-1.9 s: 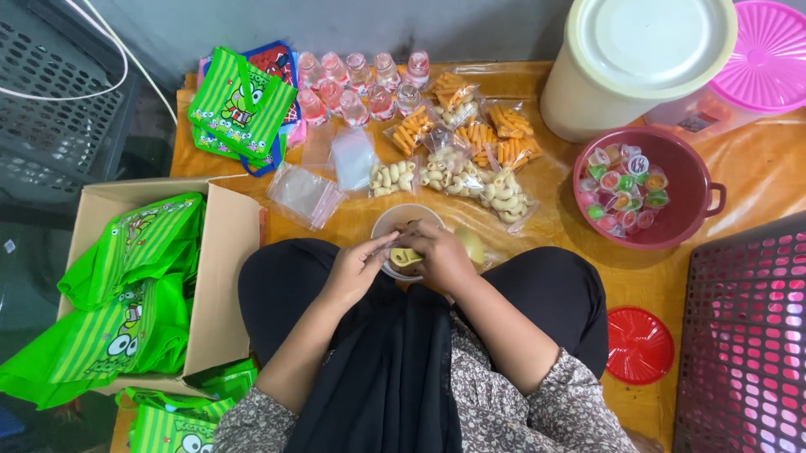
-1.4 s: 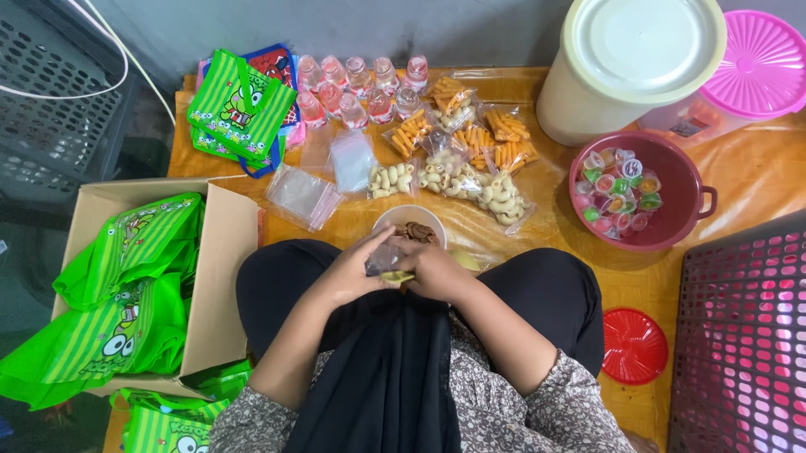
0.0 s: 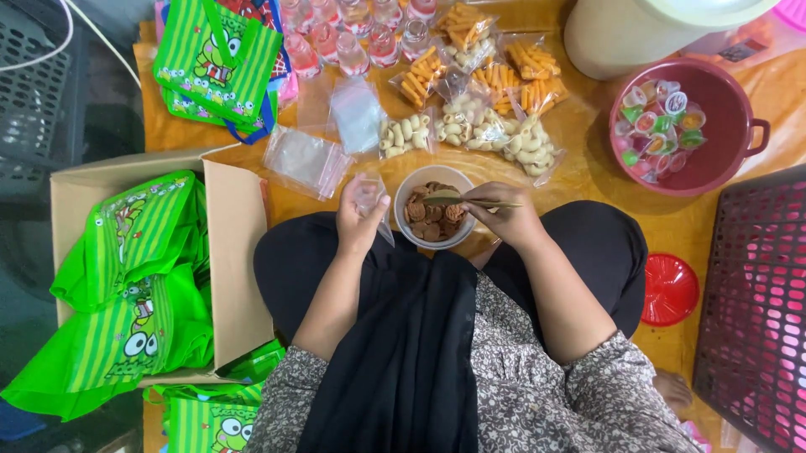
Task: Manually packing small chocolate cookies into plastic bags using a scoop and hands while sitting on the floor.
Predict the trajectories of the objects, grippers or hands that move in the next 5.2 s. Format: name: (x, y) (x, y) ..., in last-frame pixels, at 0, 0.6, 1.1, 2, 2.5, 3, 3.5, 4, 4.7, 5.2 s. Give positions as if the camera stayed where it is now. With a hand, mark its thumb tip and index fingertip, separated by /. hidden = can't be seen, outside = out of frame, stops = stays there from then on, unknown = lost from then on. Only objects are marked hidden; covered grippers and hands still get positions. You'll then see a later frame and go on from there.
olive green plastic scoop: (469, 201) (464, 205) (463, 203) (444, 221) (457, 210) (452, 212) (466, 195) (445, 213) (456, 199) (444, 178)
small clear zip bag: (369, 199) (377, 201) (382, 203) (385, 204) (422, 250) (417, 248) (380, 208) (394, 208) stops
left hand: (390, 199)/(363, 175) (396, 207)/(374, 182) (401, 209)/(379, 181) (403, 209)/(382, 182) (419, 265)/(419, 234) (414, 264)/(414, 231) (402, 220)/(380, 188) (417, 219)/(391, 186) (413, 212)/(391, 186) (417, 216)/(397, 189)
right hand: (467, 205)/(464, 199) (465, 205)/(465, 202) (462, 198)/(460, 195) (433, 215)/(439, 214) (453, 206)/(449, 203) (450, 208)/(450, 204) (472, 182)/(470, 183) (442, 217)/(442, 208) (446, 194)/(459, 197) (438, 176)/(450, 175)

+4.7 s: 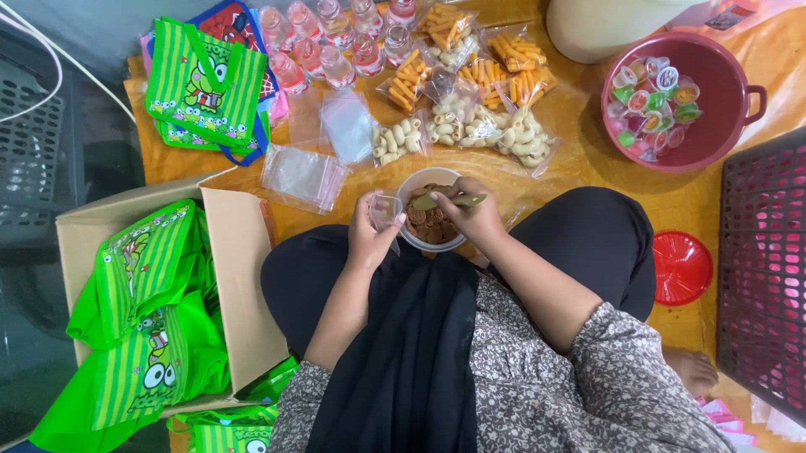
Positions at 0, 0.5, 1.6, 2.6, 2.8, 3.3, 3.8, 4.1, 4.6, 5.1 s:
olive green plastic scoop: (447, 200) (433, 180) (445, 199) (455, 191) (468, 194) (463, 211) (462, 217) (460, 212) (477, 194) (465, 196)
right hand: (436, 197)/(450, 198) (427, 179)/(439, 176) (445, 192)/(439, 189) (449, 194)/(442, 184) (469, 198)/(461, 191) (461, 213)/(457, 206) (460, 222)/(456, 216) (460, 210)/(459, 214) (472, 188)/(465, 185) (462, 196)/(459, 193)

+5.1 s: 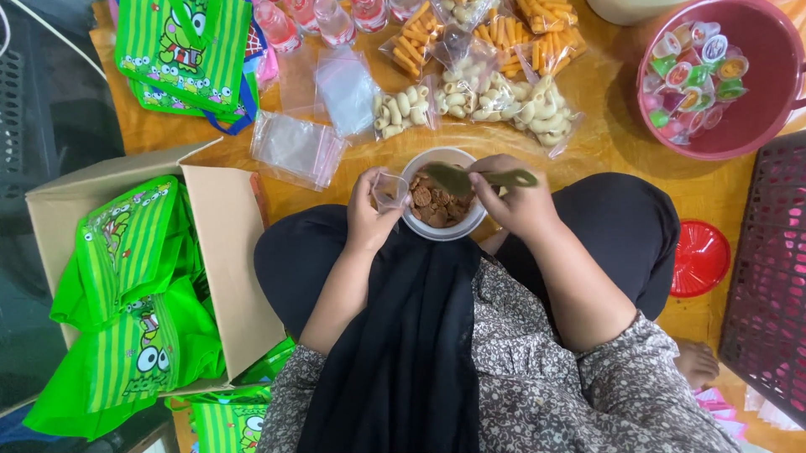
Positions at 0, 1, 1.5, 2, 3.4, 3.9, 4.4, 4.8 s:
olive green plastic scoop: (476, 179) (450, 193) (470, 173) (440, 205) (455, 186) (455, 168) (435, 206) (477, 223)
small clear zip bag: (389, 191) (391, 193) (392, 191) (393, 198) (429, 239) (377, 208) (386, 196) (384, 227)
left hand: (412, 203)/(386, 172) (413, 203)/(388, 172) (411, 202)/(387, 171) (418, 205)/(395, 172) (418, 249)/(420, 217) (404, 220)/(382, 185) (412, 211)/(381, 174) (387, 222)/(397, 177)
right hand: (473, 179)/(469, 175) (442, 187)/(476, 206) (474, 160)/(470, 165) (441, 209)/(438, 203) (447, 177)/(475, 203) (460, 154)/(459, 158) (442, 212)/(434, 201) (472, 226)/(441, 189)

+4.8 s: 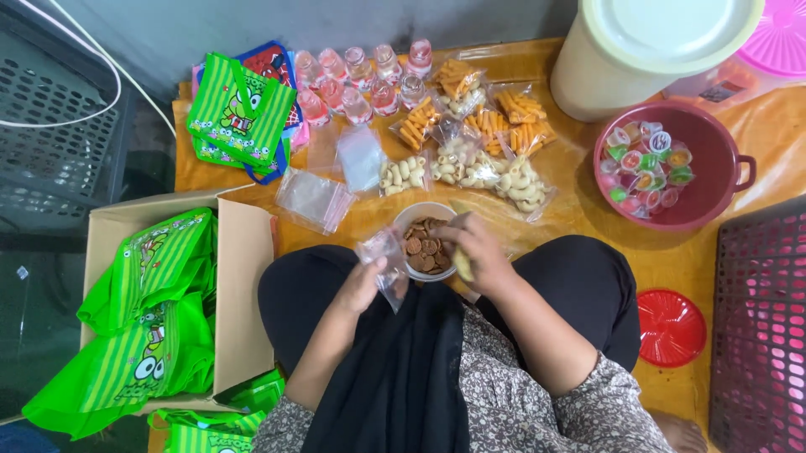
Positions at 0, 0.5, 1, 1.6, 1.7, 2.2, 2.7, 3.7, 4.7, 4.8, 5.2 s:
olive green plastic scoop: (462, 260) (445, 245) (454, 241) (454, 241) (459, 239) (441, 248) (436, 257) (541, 202) (510, 213) (497, 225) (444, 247)
small clear zip bag: (384, 264) (408, 282) (407, 267) (408, 263) (412, 256) (414, 254) (414, 260) (484, 153) stops
small clear zip bag: (321, 148) (321, 148) (321, 148) (321, 148) (321, 148) (321, 148) (321, 148) (321, 148) (313, 137) (326, 142) (422, 257)
left hand: (388, 259)/(399, 225) (398, 271)/(420, 262) (417, 276)/(419, 257) (415, 271)/(417, 253) (408, 262)/(410, 248) (403, 251)/(406, 246) (410, 254)/(418, 252) (429, 179)/(430, 152) (304, 156)/(292, 144) (309, 157)/(301, 149) (414, 243)/(416, 227)
right hand: (457, 260)/(434, 232) (424, 265)/(424, 254) (431, 249)/(428, 246) (428, 252)/(428, 251) (431, 248)/(432, 248) (425, 255)/(422, 247) (421, 259)/(429, 256) (530, 183)/(520, 201) (498, 195)/(499, 204) (482, 206)/(485, 203) (436, 258)/(437, 232)

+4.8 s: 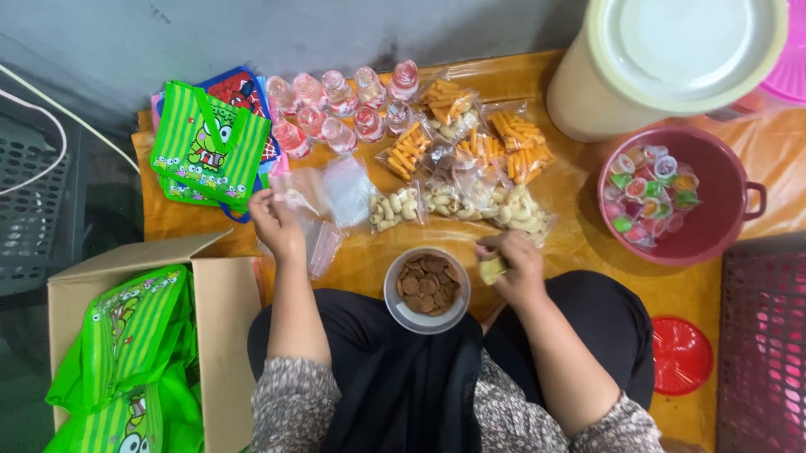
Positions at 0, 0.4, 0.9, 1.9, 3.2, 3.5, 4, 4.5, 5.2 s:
olive green plastic scoop: (492, 268) (438, 297) (453, 297) (459, 310) (448, 330) (453, 330) (492, 292) (411, 280) (419, 283)
small clear zip bag: (300, 191) (417, 320) (413, 310) (420, 353) (411, 351) (418, 348) (344, 322) (337, 288) (346, 289)
left hand: (281, 198)/(272, 191) (405, 287)/(405, 270) (403, 296)/(402, 280) (433, 356)/(411, 285) (418, 347)/(423, 324) (422, 365)/(426, 305) (371, 299)/(354, 264) (372, 285)/(348, 255) (381, 288)/(362, 260)
right hand: (475, 248)/(479, 245) (431, 308)/(430, 282) (429, 307)/(426, 293) (432, 327)/(428, 323) (439, 351)/(425, 341) (435, 341)/(430, 342) (507, 306)/(456, 272) (403, 280)/(407, 278) (410, 274)/(415, 273)

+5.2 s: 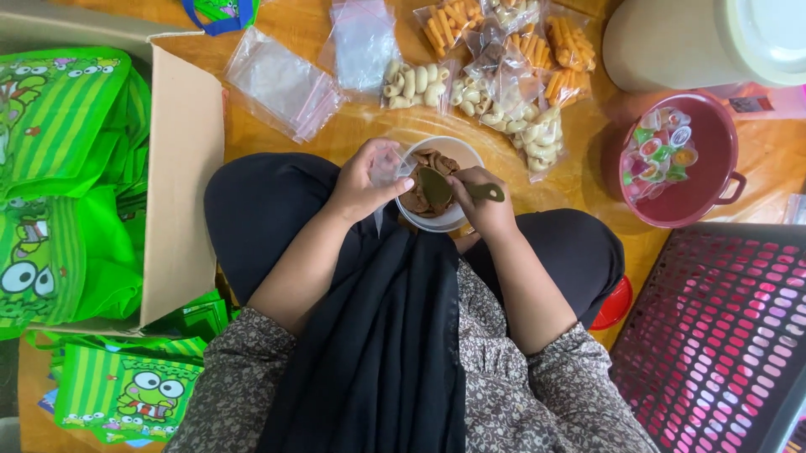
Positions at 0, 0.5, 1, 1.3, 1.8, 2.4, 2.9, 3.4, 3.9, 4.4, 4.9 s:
olive green plastic scoop: (456, 190) (460, 187) (458, 192) (460, 191) (483, 188) (482, 182) (513, 172) (493, 203) (465, 197) (456, 197) (456, 192)
small clear zip bag: (388, 171) (391, 168) (396, 168) (406, 171) (434, 227) (399, 196) (401, 184) (397, 180) (391, 179) (408, 189) (415, 193)
left hand: (415, 184)/(398, 146) (417, 185)/(400, 146) (422, 185)/(405, 146) (429, 196)/(419, 156) (437, 245)/(429, 208) (422, 214)/(407, 169) (416, 203)/(402, 156) (420, 200)/(398, 160) (414, 194)/(391, 158) (423, 209)/(415, 171) (423, 209)/(424, 174)
right hand: (451, 177)/(453, 179) (452, 178)/(458, 178) (450, 182)/(453, 180) (452, 185)/(453, 184) (481, 176)/(481, 177) (489, 165)/(483, 168) (521, 158)/(513, 160) (483, 209)/(483, 198) (463, 188)/(461, 183) (456, 186)/(454, 188) (450, 184)/(452, 185)

